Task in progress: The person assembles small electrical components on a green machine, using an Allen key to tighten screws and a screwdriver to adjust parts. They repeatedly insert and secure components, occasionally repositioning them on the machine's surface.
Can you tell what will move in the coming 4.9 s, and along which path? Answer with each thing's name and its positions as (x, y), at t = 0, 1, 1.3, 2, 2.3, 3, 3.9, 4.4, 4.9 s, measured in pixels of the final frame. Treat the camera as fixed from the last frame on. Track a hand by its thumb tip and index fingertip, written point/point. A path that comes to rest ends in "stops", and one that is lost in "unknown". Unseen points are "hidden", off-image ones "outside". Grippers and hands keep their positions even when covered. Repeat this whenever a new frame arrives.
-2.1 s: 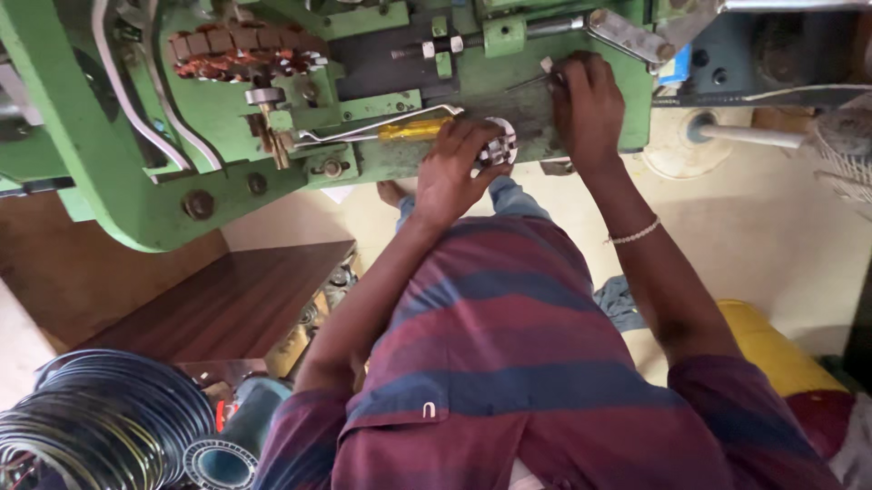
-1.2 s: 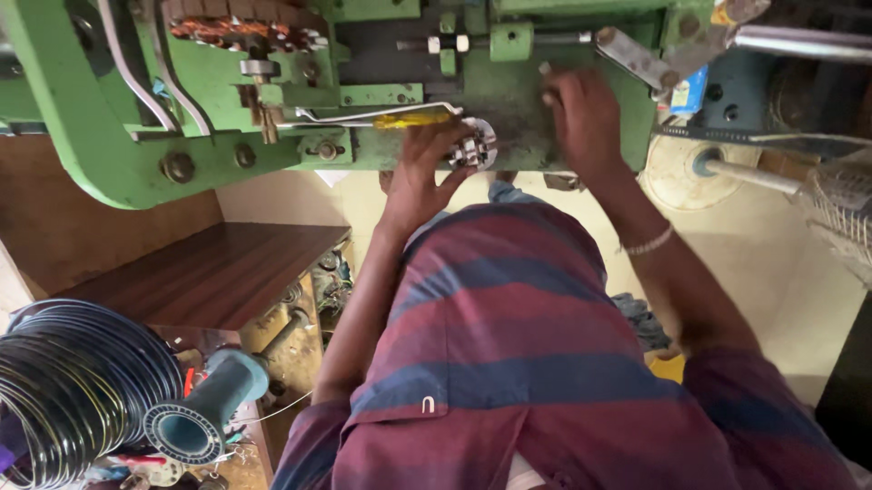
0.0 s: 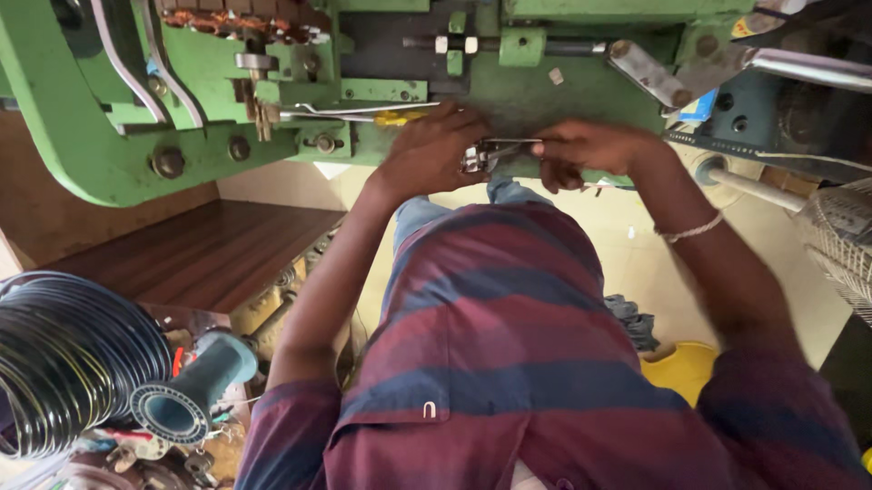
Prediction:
round metal assembly with white disc: (476, 157) (478, 163) (478, 163) (482, 153) (480, 155) (486, 152) (510, 143) (510, 138) (501, 124)
Allen key: (514, 140) (510, 151) (512, 153) (517, 172) (511, 176) (541, 168) hidden hidden (527, 151)
left hand: (484, 178)/(486, 138) (484, 181)/(492, 134) (485, 183)/(494, 135) (480, 178)/(487, 139) (483, 183)/(493, 140) (490, 173)/(501, 135) (513, 134)/(507, 125) (524, 126)/(508, 118) (526, 115)/(504, 92)
right hand: (534, 149)/(545, 177) (526, 145)/(525, 120) (533, 151)/(530, 144) (532, 177)/(536, 182) (524, 177)/(523, 195) (565, 165)/(553, 147) (539, 146)/(545, 140) (551, 159)/(558, 151) (532, 135)/(540, 122)

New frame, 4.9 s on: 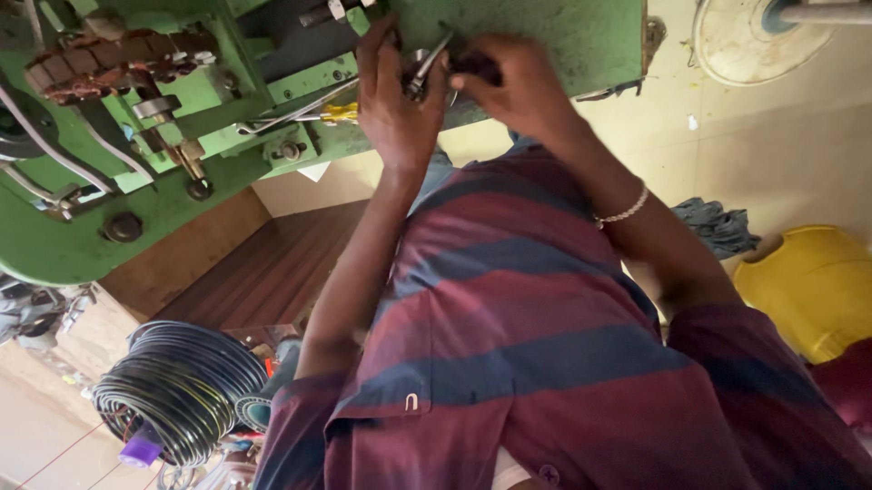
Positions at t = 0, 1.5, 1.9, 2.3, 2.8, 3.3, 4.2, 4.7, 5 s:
round metal assembly with white disc: (424, 72) (476, 57) (457, 58) (439, 57) (401, 54) stops
Allen key: (455, 94) hidden (549, 30) (490, 53) (478, 57) (466, 62) stops
small white paper piece: hidden hidden hidden hidden hidden (476, 97) (507, 1) (487, 56) (476, 68)
left hand: (438, 54)/(402, 37) (449, 70)/(450, 55) (440, 49)/(429, 41) (449, 53)/(423, 41) (363, 154)/(349, 125) (465, 114)/(452, 67) (465, 34)/outside (483, 68)/(483, 43) (466, 63)/(467, 50)
right hand: (457, 74)/(464, 55) (484, 73)/(492, 64) (507, 62)/(509, 50) (509, 67)/(518, 41) (458, 92)/(472, 67) (489, 86)/(484, 94) (522, 6)/(524, 13) (503, 53)/(500, 49) (500, 59)/(498, 46)

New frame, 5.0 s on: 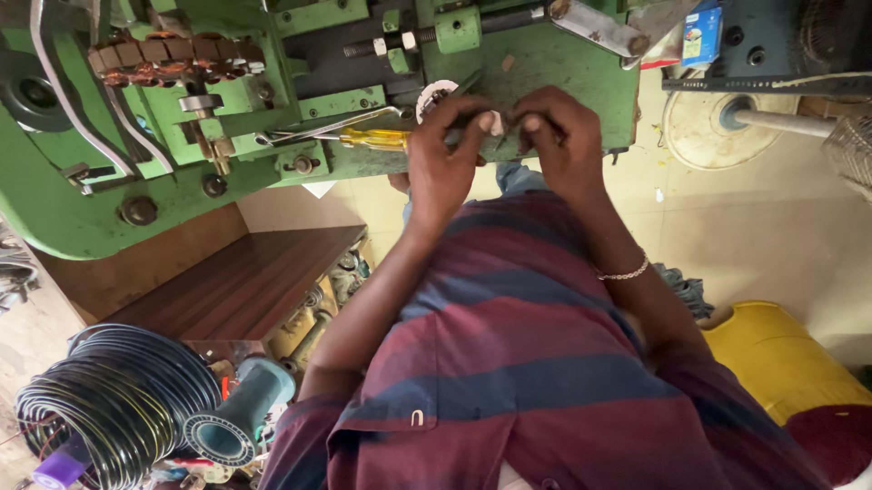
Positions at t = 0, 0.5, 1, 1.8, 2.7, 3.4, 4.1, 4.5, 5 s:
small white paper piece: (496, 124) (496, 116) (503, 150) (483, 162) (473, 150) (489, 160) (498, 167) (458, 141) (482, 161)
left hand: (488, 118)/(490, 108) (489, 123)/(485, 93) (493, 155)/(489, 154) (473, 167)/(470, 158) (464, 154)/(464, 138) (480, 166)/(476, 149) (493, 174)/(486, 168) (447, 148)/(446, 127) (476, 165)/(439, 104)
right hand: (518, 119)/(517, 108) (505, 123)/(512, 101) (510, 149)/(516, 145) (495, 168)/(503, 163) (509, 135)/(503, 115) (492, 169)/(495, 156) (502, 169)/(513, 174) (522, 97)/(527, 74) (491, 166)/(499, 154)

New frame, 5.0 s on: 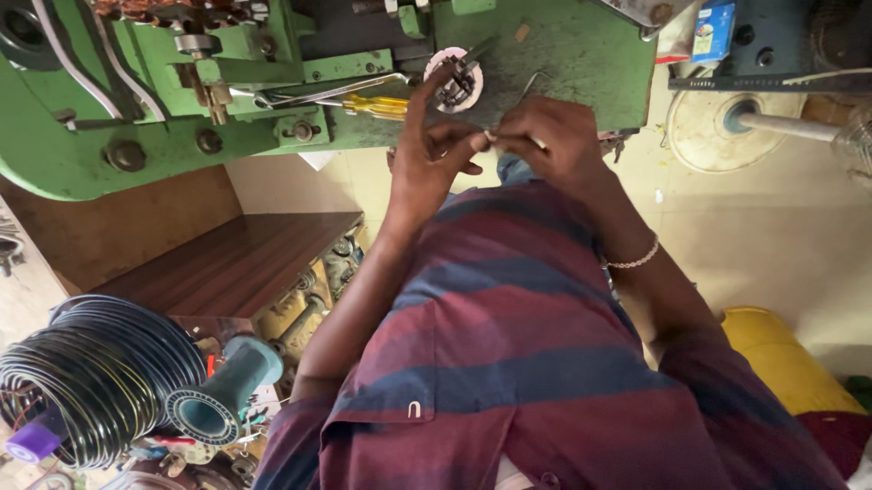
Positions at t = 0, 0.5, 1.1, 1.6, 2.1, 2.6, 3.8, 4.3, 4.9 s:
round metal assembly with white disc: (454, 79) (478, 80) (485, 66) (482, 60) (484, 61) (480, 64) (476, 66) (479, 65) (472, 65)
left hand: (482, 140)/(448, 73) (455, 107)/(471, 55) (471, 93)/(474, 53) (472, 87)/(471, 53) (476, 91)/(476, 55) (474, 92)/(471, 55) (467, 93)/(466, 55) (472, 95)/(473, 54) (472, 102)/(465, 49)
right hand: (498, 141)/(507, 129) (500, 108)/(511, 105) (501, 96)/(519, 98) (499, 91)/(519, 96) (499, 90)/(511, 86) (498, 90)/(511, 88) (507, 101)/(519, 74) (504, 97)/(515, 75) (498, 99)/(501, 80)

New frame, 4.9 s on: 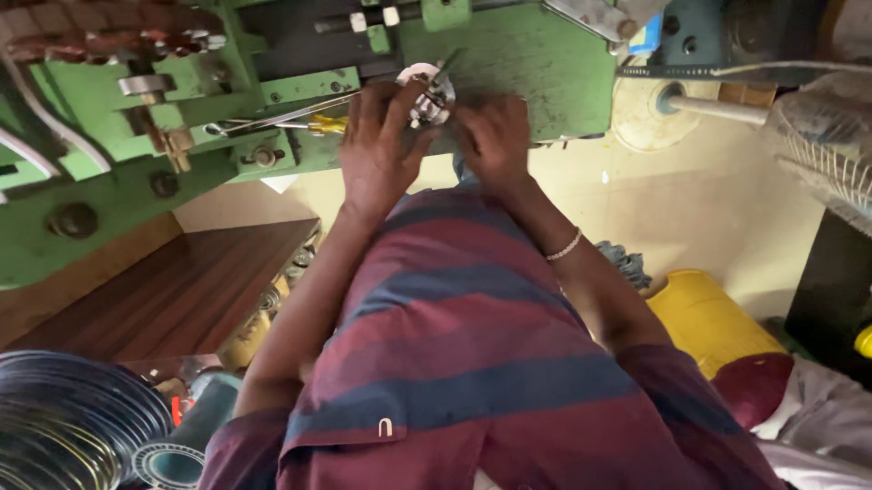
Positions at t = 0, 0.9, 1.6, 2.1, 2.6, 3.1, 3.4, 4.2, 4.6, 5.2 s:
round metal assembly with white disc: (428, 95) (412, 111) (398, 115) (391, 114) stops
Allen key: hidden hidden hidden (481, 108) (510, 103) (457, 121) (450, 130) (431, 128) (437, 132) (434, 123)
left hand: (430, 130)/(420, 81) (409, 139)/(398, 81) (408, 137)/(392, 97) (397, 136)/(383, 98) (396, 141)/(386, 102) (395, 140)/(382, 102) stops
right hand: (454, 121)/(456, 104) (454, 108)/(445, 88) (438, 115)/(434, 97) (516, 110)/(517, 85) (532, 119)/(539, 97) (487, 124)/(491, 112) (486, 132)/(484, 120) (458, 133)/(459, 121) (470, 162)/(458, 126) (469, 135)/(460, 108)

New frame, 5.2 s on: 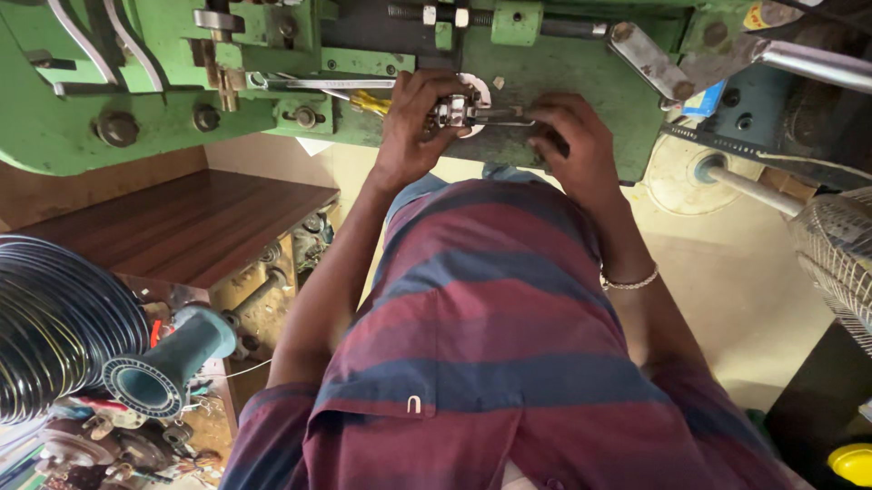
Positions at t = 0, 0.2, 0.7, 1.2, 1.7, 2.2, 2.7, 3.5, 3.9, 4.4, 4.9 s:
Allen key: (508, 124) (507, 121) (503, 126) (539, 121) (517, 108) (520, 113) (522, 107) (520, 107) (520, 101) (515, 113) (540, 112)
left hand: (461, 132)/(458, 89) (463, 131)/(459, 89) (461, 130)/(460, 89) (462, 132)/(465, 87) (471, 147)/(492, 83) (475, 141)/(491, 88) (478, 138)/(489, 89) (473, 137)/(482, 85) (460, 135)/(470, 87) (453, 133)/(468, 95) (459, 134)/(474, 84)
right hand: (532, 143)/(533, 115) (532, 128)/(535, 113) (524, 131)/(524, 119) (567, 130)/(568, 123) (542, 119)/(536, 103) (541, 117)/(543, 81) (548, 103)/(541, 126) (540, 123)/(544, 103) (538, 112)/(540, 90) (532, 120)/(527, 114) (556, 120)/(552, 118)

